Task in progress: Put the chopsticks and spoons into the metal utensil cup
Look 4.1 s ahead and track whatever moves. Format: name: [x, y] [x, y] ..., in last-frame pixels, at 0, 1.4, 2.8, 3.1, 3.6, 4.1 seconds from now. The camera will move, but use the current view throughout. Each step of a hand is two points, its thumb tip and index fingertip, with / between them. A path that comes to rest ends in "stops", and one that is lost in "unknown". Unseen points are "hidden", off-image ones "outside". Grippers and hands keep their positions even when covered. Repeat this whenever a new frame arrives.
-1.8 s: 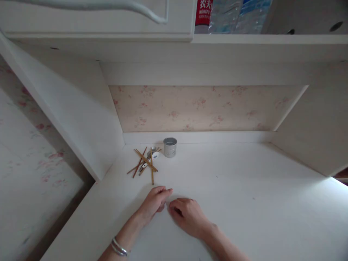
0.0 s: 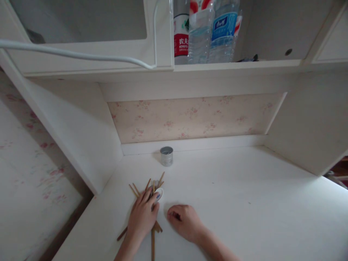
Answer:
metal utensil cup: [166, 156] [176, 174] [183, 194] stops
wooden chopstick: [144, 207] [141, 207] [143, 205] [152, 180] [184, 164] [185, 174]
wooden chopstick: [147, 207] [145, 209] [155, 208] stops
left hand: [156, 203]/[159, 192] [146, 195]/[151, 192] [143, 187]/[142, 186] [150, 165]/[149, 164] [183, 156]/[180, 154] [183, 171]/[182, 169]
right hand: [172, 216]/[168, 220] [181, 174]/[180, 173] [199, 191]/[199, 186] [198, 191]/[198, 186] [196, 190]/[196, 186] [196, 190]/[195, 187]

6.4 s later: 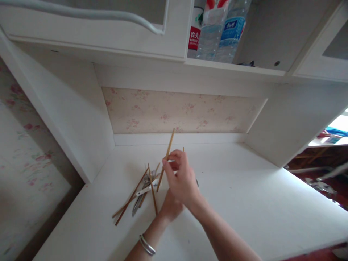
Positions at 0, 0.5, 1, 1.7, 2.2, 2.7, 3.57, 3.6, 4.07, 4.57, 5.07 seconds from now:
wooden chopstick: [166, 159] [194, 162] [189, 169] [187, 171] [189, 171] stops
wooden chopstick: [153, 189] [153, 189] [153, 189] [153, 189] [153, 189] [153, 189] [157, 186] [159, 184] [193, 147] [191, 165] [192, 169]
right hand: [165, 162]/[168, 155] [196, 156]/[194, 158] [190, 166]/[187, 168] [189, 168]/[185, 171] [196, 174]/[186, 172] [197, 174]/[186, 175] stops

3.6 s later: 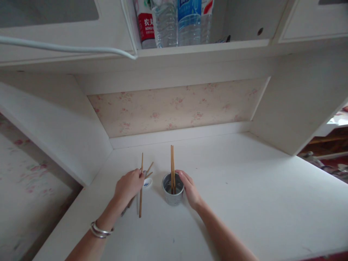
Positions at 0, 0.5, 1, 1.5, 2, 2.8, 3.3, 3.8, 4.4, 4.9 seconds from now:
wooden chopstick: [141, 185] [155, 146] [168, 164] [170, 168] stops
wooden chopstick: [122, 197] [122, 197] [122, 197] [122, 197] [122, 197] [121, 198] [117, 187] [172, 148] [176, 169] [176, 170]
left hand: [143, 173]/[141, 179] [156, 146]/[157, 150] [169, 165]/[170, 169] [170, 171]/[171, 171] [179, 200]/[171, 175] stops
right hand: [179, 172]/[172, 173] [180, 172]/[173, 173] [180, 172]/[173, 172] [180, 173]/[173, 173] [181, 174]/[174, 174] [117, 194]/[122, 191] [116, 181]/[117, 178] [165, 154]/[169, 148] [175, 164]/[175, 167] [176, 169]/[172, 171]

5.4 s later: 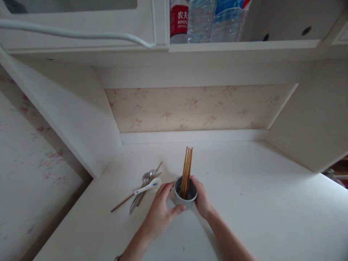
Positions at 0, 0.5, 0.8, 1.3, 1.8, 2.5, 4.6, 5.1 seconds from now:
wooden chopstick: [136, 192] [135, 190] [136, 189] [137, 176] [161, 153] [177, 164] hidden [179, 168]
wooden chopstick: [150, 184] [150, 184] [150, 184] [150, 184] [150, 184] [150, 184] [151, 185] [152, 173]
left hand: [183, 204]/[178, 183] [134, 195]/[137, 193] [134, 190]/[138, 192] [135, 176]/[137, 177] [167, 164]/[166, 158] [182, 169]/[181, 165] unknown
right hand: [193, 176]/[182, 179] [193, 176]/[183, 179] [193, 175]/[183, 179] [193, 174]/[184, 179] [192, 175]/[184, 180] [193, 174]/[183, 176] [149, 168]/[153, 166] [152, 158]/[156, 157]

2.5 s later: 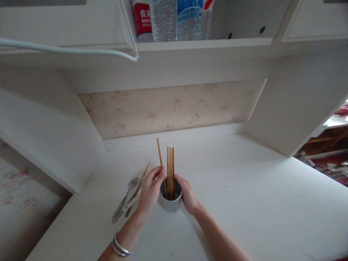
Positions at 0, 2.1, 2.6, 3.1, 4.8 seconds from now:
metal utensil cup: [171, 195] hidden [164, 193] [161, 195] [172, 193]
wooden chopstick: [171, 173] hidden [163, 172] [167, 173] [173, 175]
wooden chopstick: [172, 173] hidden [164, 172] [168, 173] [175, 175]
wooden chopstick: [173, 172] hidden [165, 172] [169, 172] [176, 175]
wooden chopstick: [162, 167] hidden [157, 172] [161, 172] [167, 173]
wooden chopstick: [137, 191] [139, 192] [140, 178] [135, 155] [176, 175]
right hand: [176, 175]/[167, 178] [134, 174]/[139, 171] [137, 164]/[141, 162] [131, 143]/[134, 145] [179, 183]/[175, 177]

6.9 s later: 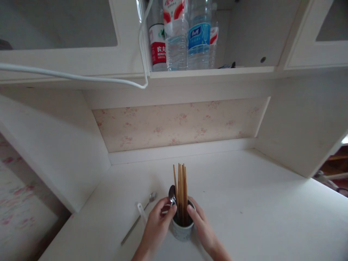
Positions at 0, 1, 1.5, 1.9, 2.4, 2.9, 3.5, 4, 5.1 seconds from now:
metal utensil cup: [183, 221] hidden hidden hidden [172, 221] [178, 219] [180, 220] [183, 220] [185, 221]
thin long metal spoon: [139, 217] [139, 217] [143, 203] [146, 193] [147, 173] [196, 196] [192, 202] [191, 201] [189, 200]
white ceramic spoon: [145, 220] [145, 220] [145, 220] [145, 220] [145, 220] [145, 220] [145, 220] [145, 220] [140, 227]
right hand: [188, 205]/[180, 196] [139, 208]/[140, 214] unknown

